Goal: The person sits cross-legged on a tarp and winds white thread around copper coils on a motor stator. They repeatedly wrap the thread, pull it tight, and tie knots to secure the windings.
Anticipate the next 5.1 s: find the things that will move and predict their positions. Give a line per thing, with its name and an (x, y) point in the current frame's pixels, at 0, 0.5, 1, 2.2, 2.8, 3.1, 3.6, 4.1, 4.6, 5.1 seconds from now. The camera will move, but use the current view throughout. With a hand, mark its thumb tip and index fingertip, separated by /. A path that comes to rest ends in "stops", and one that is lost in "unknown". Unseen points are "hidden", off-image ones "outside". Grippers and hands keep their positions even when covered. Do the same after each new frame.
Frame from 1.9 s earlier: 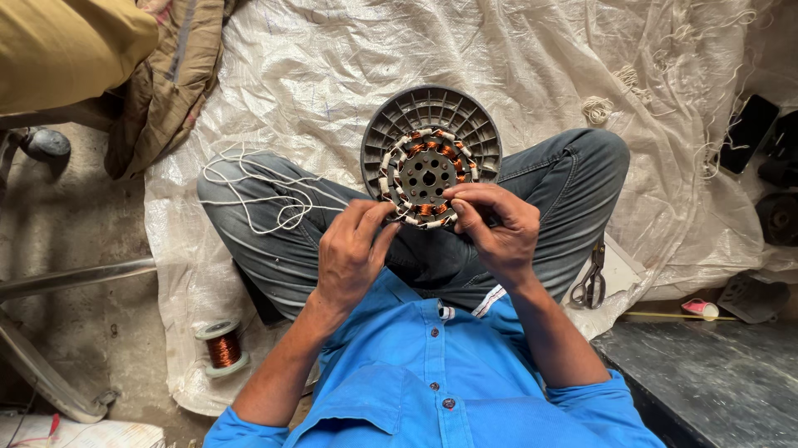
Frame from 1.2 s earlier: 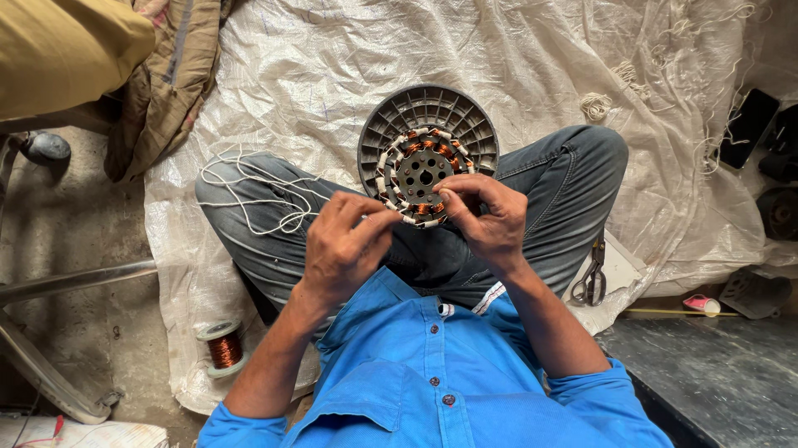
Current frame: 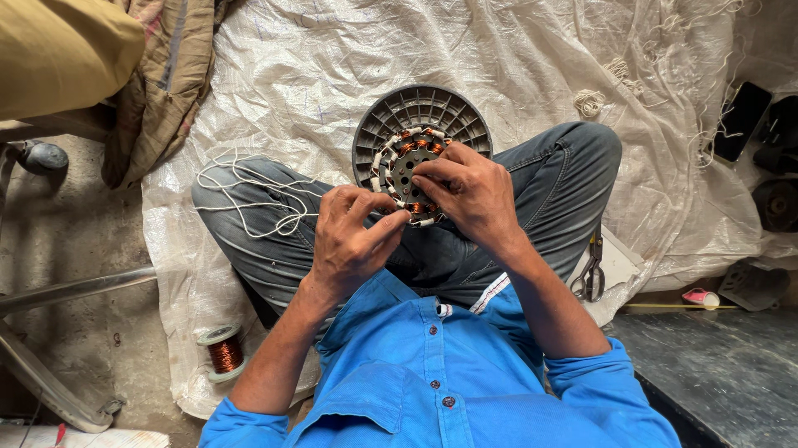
long white thread: (282, 203) (288, 202) (305, 213) (337, 221) (400, 220) (429, 208) (446, 211) (437, 228) (479, 210) (549, 203)
left hand: (401, 227)/(405, 215) (405, 233)/(403, 224) (416, 267)/(416, 262) (408, 236)/(415, 229) (407, 235)/(410, 224) (395, 231)/(394, 225) (396, 233)/(399, 225) (405, 227)/(411, 215) (397, 228)/(397, 223) (393, 236)/(396, 231)
right hand: (415, 181)/(418, 170) (417, 188)/(424, 169) (393, 342)/(385, 324) (475, 247)/(485, 226) (473, 255)/(478, 230) (738, 185)/(735, 175) (692, 205)/(662, 214) (473, 262)/(469, 244) (512, 221)/(531, 193) (769, 187)/(773, 177)

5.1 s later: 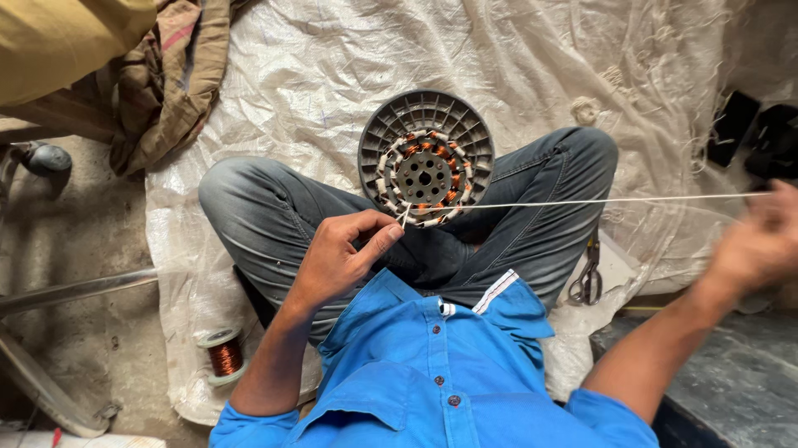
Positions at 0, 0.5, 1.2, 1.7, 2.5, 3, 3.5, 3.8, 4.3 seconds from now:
long white thread: (549, 203) (483, 224) (530, 207) (529, 209) (526, 205) (530, 205) (530, 204) (529, 205) (486, 216)
left hand: (397, 233)/(398, 228) (398, 236)/(409, 210) (404, 211)/(417, 198) (400, 206)/(403, 190) (402, 225)/(408, 201) (406, 225)/(410, 202) stops
right hand: (761, 190)/(764, 180) (516, 239)/(517, 230) (416, 235)/(422, 214) (422, 220)/(423, 211) (419, 234)/(422, 223) (422, 193)/(427, 190) (419, 191)/(428, 185) (422, 191)/(429, 183) (467, 230)/(488, 190)

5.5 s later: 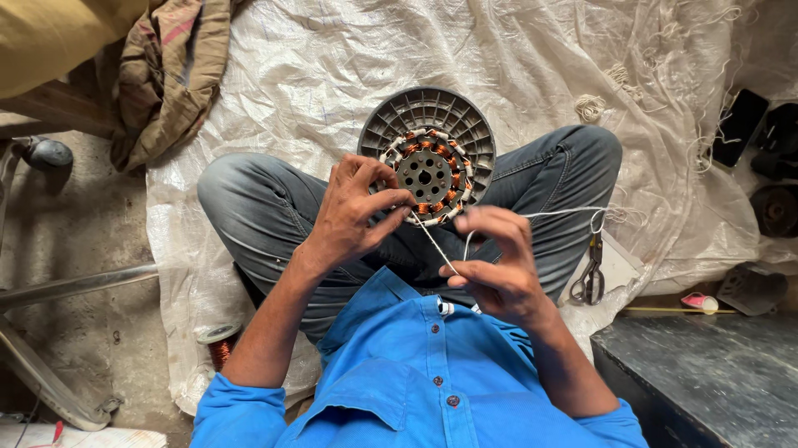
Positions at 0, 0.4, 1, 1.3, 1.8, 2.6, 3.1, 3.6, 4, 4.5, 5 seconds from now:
long white thread: (469, 243) (503, 242) (532, 201) (546, 202) (511, 292) (376, 310) (447, 267) stops
yellow-handled screwdriver: hidden hidden hidden hidden hidden hidden hidden hidden hidden (643, 247) (648, 268)
left hand: (405, 213)/(406, 199) (401, 209)/(401, 198) (402, 213)/(402, 203) (400, 213)/(398, 201) (408, 276)/(412, 266) (292, 341)/(289, 338) (285, 252)/(279, 229) (408, 236)/(407, 195) (439, 228)/(421, 190) (445, 222)/(425, 185) (603, 281)/(628, 236)
right hand: (454, 281)/(452, 267) (430, 285)/(433, 290) (449, 133)/(440, 162) (453, 182)/(450, 196) (568, 264)/(563, 264) (605, 211)/(604, 199) (608, 206)/(602, 203) (608, 206)/(610, 206) (669, 188)/(695, 175) (638, 250)/(661, 232) (641, 267)/(663, 244)

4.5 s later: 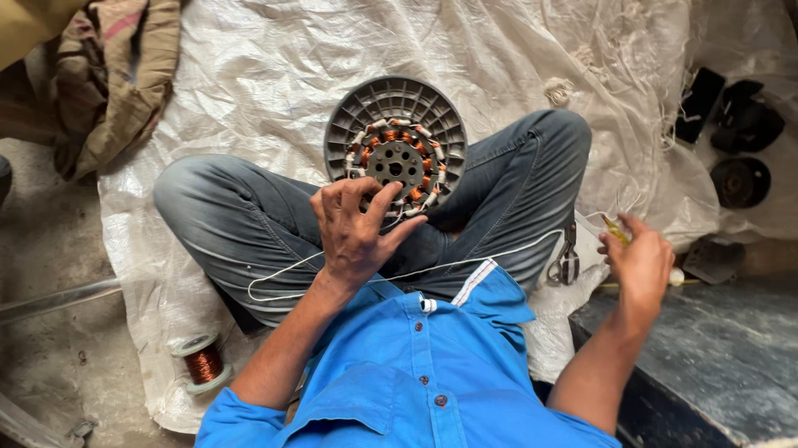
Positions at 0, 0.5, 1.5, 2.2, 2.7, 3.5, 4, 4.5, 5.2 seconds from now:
yellow-handled screwdriver: (615, 229) (621, 250) (452, 220) (434, 217) (435, 217) (434, 211) (431, 216) (443, 243) (464, 115)
left hand: (420, 220)/(397, 185) (578, 267)/(598, 222) (424, 227)/(412, 190) (422, 221)/(413, 192) (421, 217)/(415, 191) (416, 220)/(406, 188) (414, 221)/(406, 189) (398, 225)/(394, 190) (389, 244)/(369, 226)
right hand: (610, 232)/(630, 214) (612, 251)/(631, 227) (463, 234)/(467, 223) (440, 238)/(445, 218) (438, 231)/(439, 218) (428, 221)/(432, 199) (428, 223)/(430, 201) (456, 246)/(455, 227) (485, 108)/(487, 95)

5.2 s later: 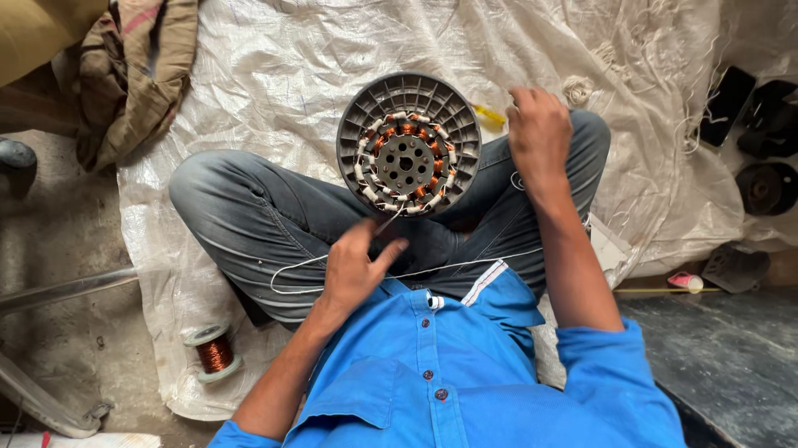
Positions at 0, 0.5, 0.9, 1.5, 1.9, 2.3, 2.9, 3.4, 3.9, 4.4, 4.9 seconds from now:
long white thread: (430, 270) (404, 239) (430, 288) (429, 289) (407, 186) (388, 273) (328, 226) (321, 224) (322, 219) (324, 230) (316, 232)
left hand: (404, 239)/(385, 221) (393, 267)/(414, 275) (360, 253)/(376, 263) (429, 322)/(430, 278) (178, 203)/(180, 199) (336, 298)/(346, 265) (399, 272)/(405, 255) (265, 200)/(230, 161) (183, 153)/(139, 142) (309, 232)/(311, 232) (359, 342)/(355, 322)
right hand: (509, 107)/(512, 94) (391, 332)/(397, 301) (495, 298)/(491, 291) (447, 295)/(450, 284) (602, 160)/(598, 158) (449, 279)/(450, 266) (421, 275)/(424, 262) (425, 244)/(430, 232) (487, 206)/(492, 199) (480, 234)/(480, 225) (510, 207)/(508, 194)

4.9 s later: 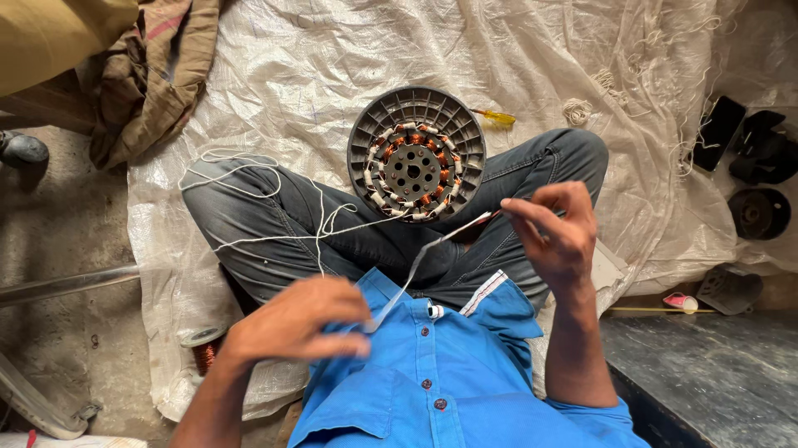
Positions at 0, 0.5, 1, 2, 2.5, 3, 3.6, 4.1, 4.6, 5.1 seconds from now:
long white thread: (324, 228) (330, 221) (324, 218) (277, 204) (266, 188) (262, 190) (264, 190) (265, 191) (312, 216) (329, 214)
left hand: (360, 339)/(356, 320) (404, 272)/(415, 260) (333, 285)/(329, 262) (405, 210)/(396, 209) (419, 224)/(398, 186) (407, 226)/(395, 187) (407, 226)/(396, 185) (421, 226)/(422, 215) (435, 267)/(430, 253) (418, 288)/(424, 284)
right hand: (511, 212)/(509, 199) (476, 263)/(473, 248) (534, 211)/(532, 204) (455, 197)/(456, 195) (444, 171)/(447, 167) (442, 173)/(447, 170) (430, 166)/(427, 156) (421, 185)/(423, 167) (391, 354)/(365, 343) (459, 264)/(449, 250)

